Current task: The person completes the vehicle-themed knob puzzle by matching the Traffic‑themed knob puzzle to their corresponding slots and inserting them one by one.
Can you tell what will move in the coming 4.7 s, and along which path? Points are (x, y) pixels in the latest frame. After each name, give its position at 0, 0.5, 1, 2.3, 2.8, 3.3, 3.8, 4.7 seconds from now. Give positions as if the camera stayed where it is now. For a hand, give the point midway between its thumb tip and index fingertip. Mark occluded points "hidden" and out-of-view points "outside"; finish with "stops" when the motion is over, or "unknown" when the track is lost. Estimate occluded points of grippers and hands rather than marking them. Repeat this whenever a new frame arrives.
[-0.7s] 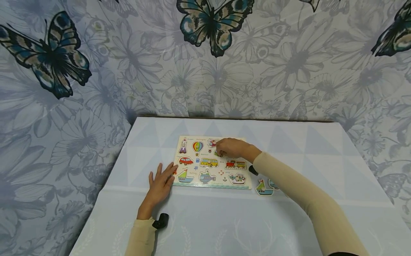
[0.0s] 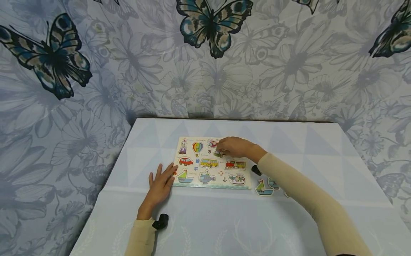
gray-blue submarine puzzle piece: (273, 184) (273, 184) (273, 184) (276, 184) (274, 184) (274, 181) (263, 172) (230, 165)
right hand: (220, 154) (239, 157) (255, 164) (275, 184) (278, 186) (276, 183) (266, 174) (231, 167)

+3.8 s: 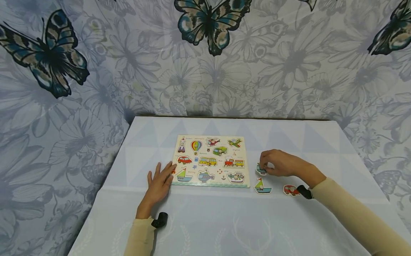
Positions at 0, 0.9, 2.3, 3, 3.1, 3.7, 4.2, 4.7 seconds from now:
gray-blue submarine puzzle piece: (262, 170) (229, 164) (204, 177) stops
right hand: (265, 172) (230, 165) (203, 179) (203, 177) (204, 176) (220, 170) (233, 172) (250, 178)

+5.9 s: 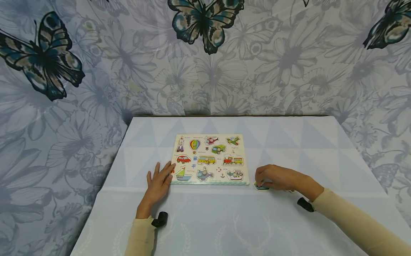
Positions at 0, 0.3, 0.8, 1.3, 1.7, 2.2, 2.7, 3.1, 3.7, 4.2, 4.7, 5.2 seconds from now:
sailboat puzzle piece: (261, 186) (261, 186) (251, 181) (228, 177) (212, 176) (197, 176) (186, 176) (183, 176) stops
right hand: (261, 190) (261, 190) (250, 184) (226, 180) (208, 177) (193, 177) (182, 178) (178, 179) (177, 179) (176, 175) (189, 167) (207, 166)

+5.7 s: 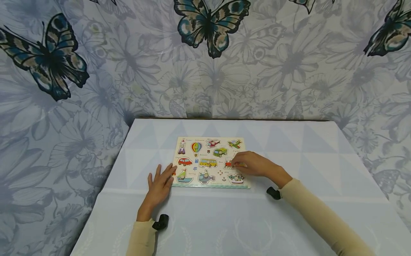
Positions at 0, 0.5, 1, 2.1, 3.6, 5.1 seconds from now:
red car puzzle piece: (293, 190) (293, 190) (293, 190) (290, 190) (246, 162) (190, 161)
right hand: (234, 169) (260, 172) (281, 182) (291, 193) (246, 165) (188, 164)

